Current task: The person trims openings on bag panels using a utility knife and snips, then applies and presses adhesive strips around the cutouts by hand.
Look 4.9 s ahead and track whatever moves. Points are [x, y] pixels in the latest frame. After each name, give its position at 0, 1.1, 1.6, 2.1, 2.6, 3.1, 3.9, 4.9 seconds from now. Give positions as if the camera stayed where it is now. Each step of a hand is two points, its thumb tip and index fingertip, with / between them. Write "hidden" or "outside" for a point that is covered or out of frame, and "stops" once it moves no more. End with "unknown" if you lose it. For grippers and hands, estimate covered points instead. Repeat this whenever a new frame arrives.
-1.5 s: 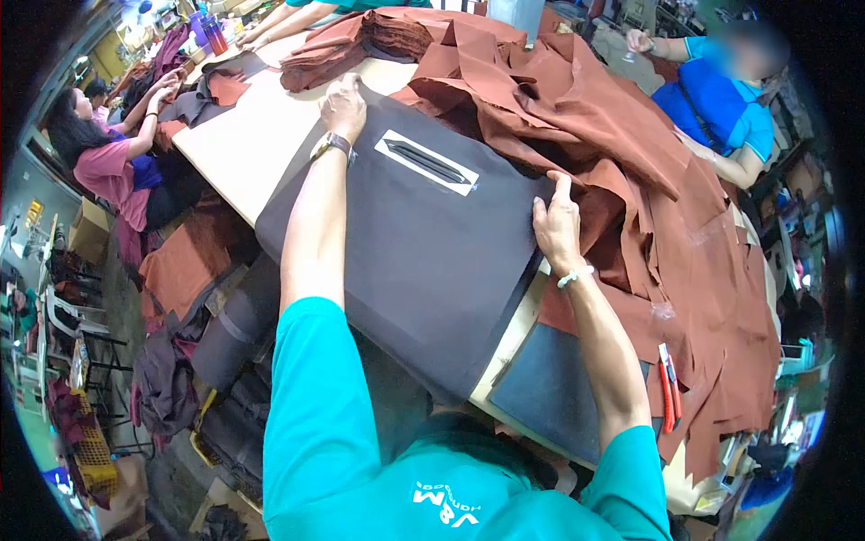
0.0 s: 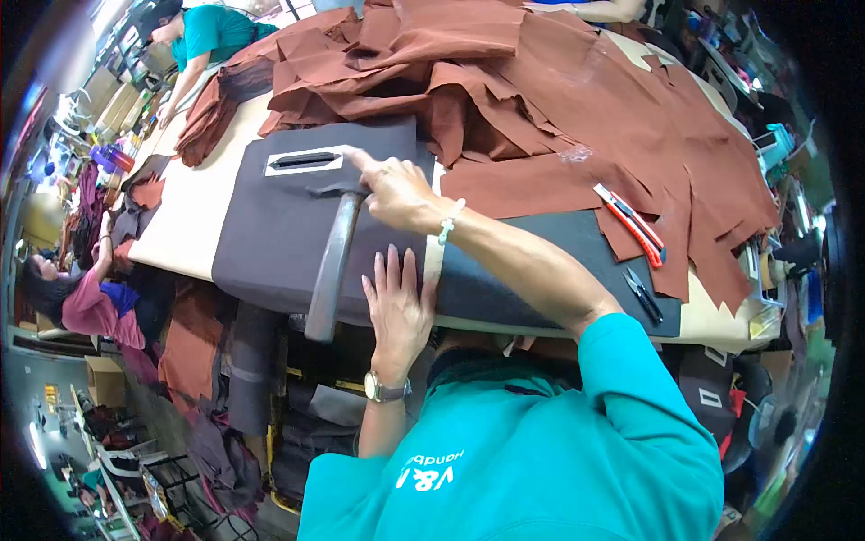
dark grey bag panel with white slot frame: hidden [671, 456] [673, 455] [687, 471] [680, 248] [520, 278] [480, 330] [344, 351]
hammer: [334, 257] [376, 225] stops
left hand: [432, 283]/[405, 253] [592, 281]/[594, 261] [585, 280]/[584, 261] [599, 293]/[604, 272] [623, 289]/[607, 251] [321, 348]/[329, 330] [472, 408]/[398, 322] [190, 349]/[174, 341]
right hand: [380, 197]/[346, 146] [698, 444]/[700, 451] [701, 428]/[697, 431] [719, 469]/[716, 465] [660, 268]/[636, 293] [698, 260]/[685, 268] [534, 316]/[511, 287] [518, 419]/[505, 403]

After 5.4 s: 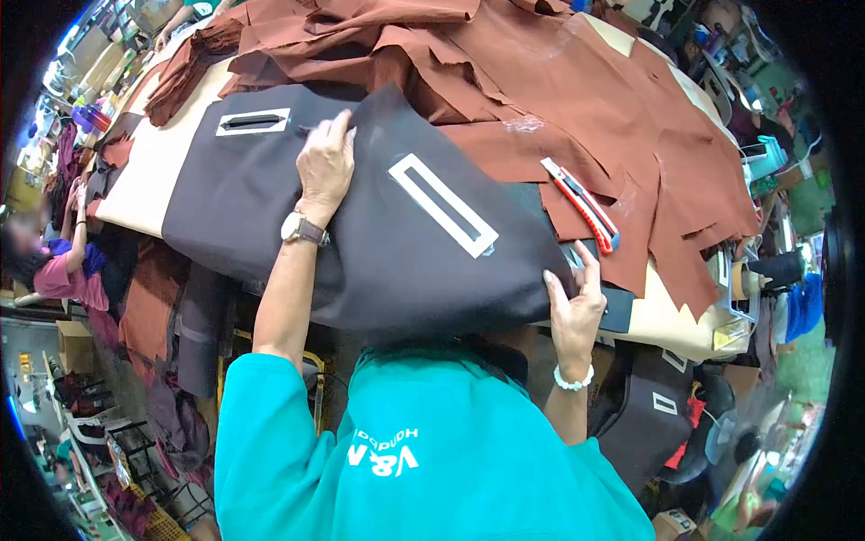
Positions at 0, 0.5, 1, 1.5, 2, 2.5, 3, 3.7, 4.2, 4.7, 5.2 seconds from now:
dark grey bag panel with white slot frame: [412, 230] [355, 239] stops
red utility knife: [582, 206] [582, 206] [582, 206] [582, 206] [575, 192] [456, 218] [446, 216] [443, 200] [478, 230] [532, 260] [581, 199]
black thread snips: [576, 257] [588, 278] [586, 273] [562, 263] [568, 271] stops
left hand: [353, 135]/[346, 115] [468, 263]/[434, 207] [488, 279]/[450, 217] unknown
right hand: [551, 273]/[578, 244] [599, 291]/[606, 288] [600, 278]/[595, 281] [584, 265]/[589, 267] [583, 211]/[590, 202] [476, 238]/[456, 206] [474, 239]/[454, 206] [462, 216]/[439, 198] [516, 248]/[479, 221] [557, 267]/[541, 238] [598, 215]/[608, 206]

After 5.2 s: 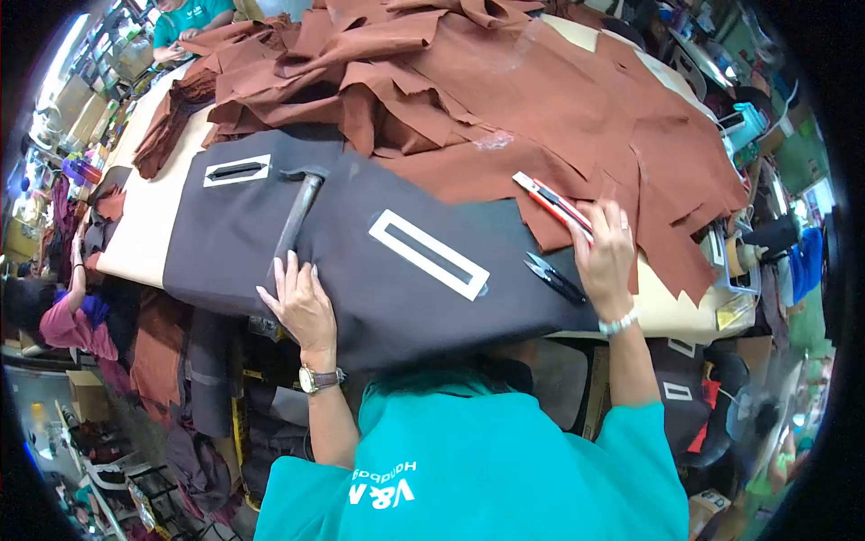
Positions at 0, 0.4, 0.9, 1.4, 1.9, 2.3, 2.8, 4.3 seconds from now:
dark grey bag panel with white slot frame: [399, 270] [393, 285] [377, 288] [390, 303] [390, 284] [389, 290] [394, 297] [428, 300]
black thread snips: [554, 277] [548, 271] [426, 263] [447, 277] [453, 258] [449, 255] [457, 264] [479, 274]
left hand: [313, 271]/[305, 264] [341, 246]/[326, 272] [353, 236]/[353, 247] [381, 225]/[373, 211] [396, 217]/[390, 206] [404, 227]/[409, 220] [410, 217]/[415, 213] [449, 236]/[454, 226]
right hand: [575, 221]/[585, 210] [558, 282]/[561, 271] [428, 247]/[416, 239] [453, 250]/[435, 244] [461, 239]/[457, 240] [454, 238]/[457, 238] [465, 250]/[466, 256] [491, 271]/[469, 244]

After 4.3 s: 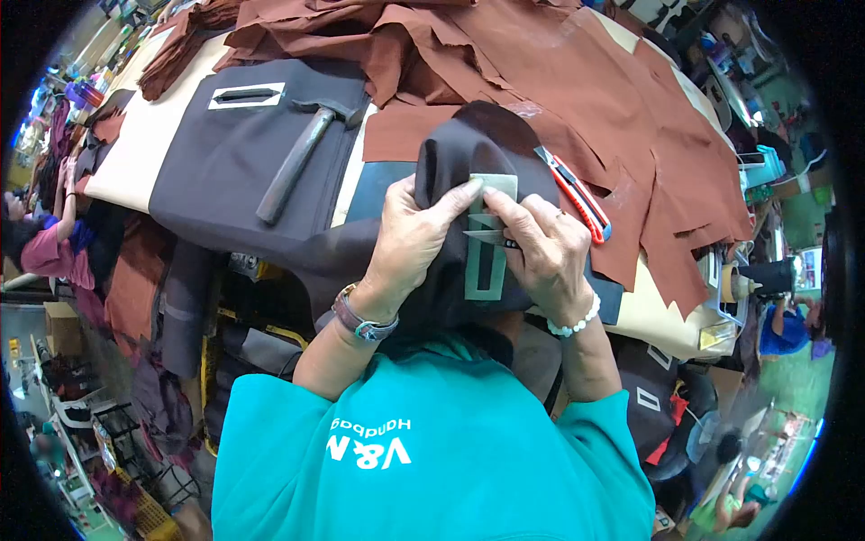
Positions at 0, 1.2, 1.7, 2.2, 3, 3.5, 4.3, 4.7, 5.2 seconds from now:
dark grey bag panel with white slot frame: [439, 250] [373, 256] [168, 227] [341, 180] [326, 187] [325, 194] [339, 199] [352, 204] [367, 201]
black thread snips: [497, 233] [469, 241] [528, 181] [473, 207] [441, 209] [453, 223] [453, 219] [511, 239] hidden
left hand: [474, 187]/[481, 178] [418, 239]/[458, 180] [74, 147]/[70, 146] [436, 144]/[445, 145] [412, 189]/[420, 181] [395, 161]/[404, 162] [421, 179]/[433, 197] [427, 163]/[433, 157] [460, 170]/[469, 162]
right hand: [507, 233]/[493, 199] [476, 247]/[462, 221] [536, 183]/[521, 160] [490, 188]/[470, 183] [449, 188]/[443, 190] [462, 201]/[454, 206] [469, 210]/[471, 210] [511, 224]/[514, 207] [507, 217]/[512, 186]

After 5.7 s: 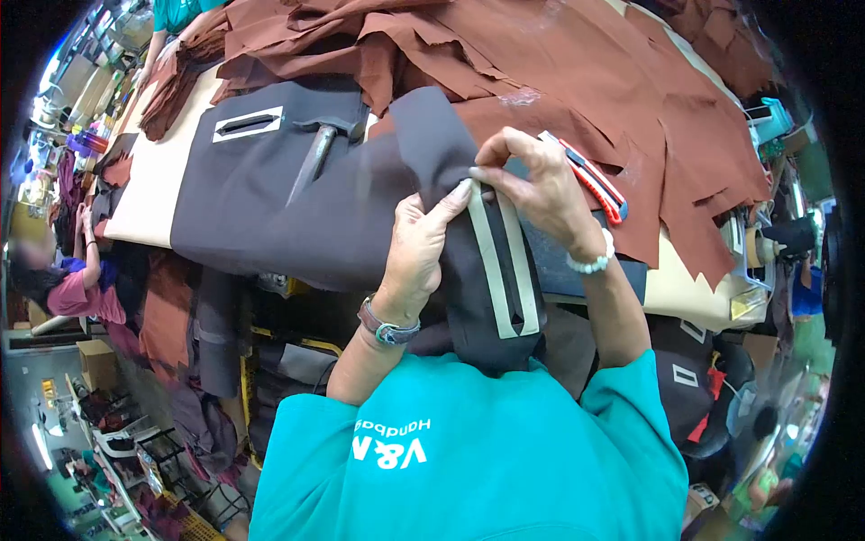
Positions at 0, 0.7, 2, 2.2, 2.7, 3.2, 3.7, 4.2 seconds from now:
dark grey bag panel with white slot frame: [392, 210] [405, 217] [391, 247] [389, 247] [387, 248] [380, 257] [370, 248] [297, 94]
left hand: [466, 189]/[475, 182] [377, 170]/[369, 156] [460, 244]/[462, 235] [459, 244]/[462, 236] [422, 238]/[418, 224] [414, 239]/[403, 215] [418, 253]/[399, 200] [424, 143]/[380, 80]
right hand: [480, 170]/[487, 164] [516, 243]/[522, 199] [540, 264]/[544, 236] [534, 247]/[547, 212] [481, 233]/[493, 185] [434, 229]/[439, 175] [417, 209]/[422, 154] outside

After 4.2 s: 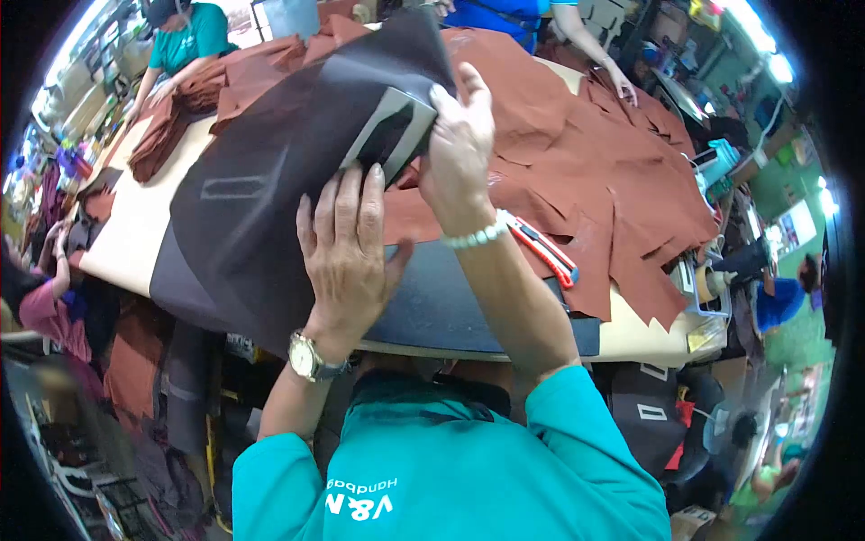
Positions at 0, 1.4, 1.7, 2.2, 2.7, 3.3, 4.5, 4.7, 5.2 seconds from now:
dark grey bag panel with white slot frame: [304, 176] [407, 251] [403, 255] [401, 254] [388, 251] [372, 236] [168, 372] [212, 317] [254, 262]
left hand: [406, 228]/[376, 174] [445, 311]/[456, 301] [439, 313]/[440, 302] [398, 320]/[394, 311] [381, 322]/[375, 312] [348, 282]/[343, 267] [49, 296]/[50, 286] [125, 210]/[132, 202] [185, 171]/[190, 166]
right hand: [433, 89]/[457, 65] [499, 311]/[500, 299] [460, 299]/[473, 254] [415, 309]/[426, 258] [397, 316]/[400, 269] [410, 282]/[401, 253] [223, 354]/[202, 313] [285, 226]/[283, 197] [311, 178]/[326, 147]

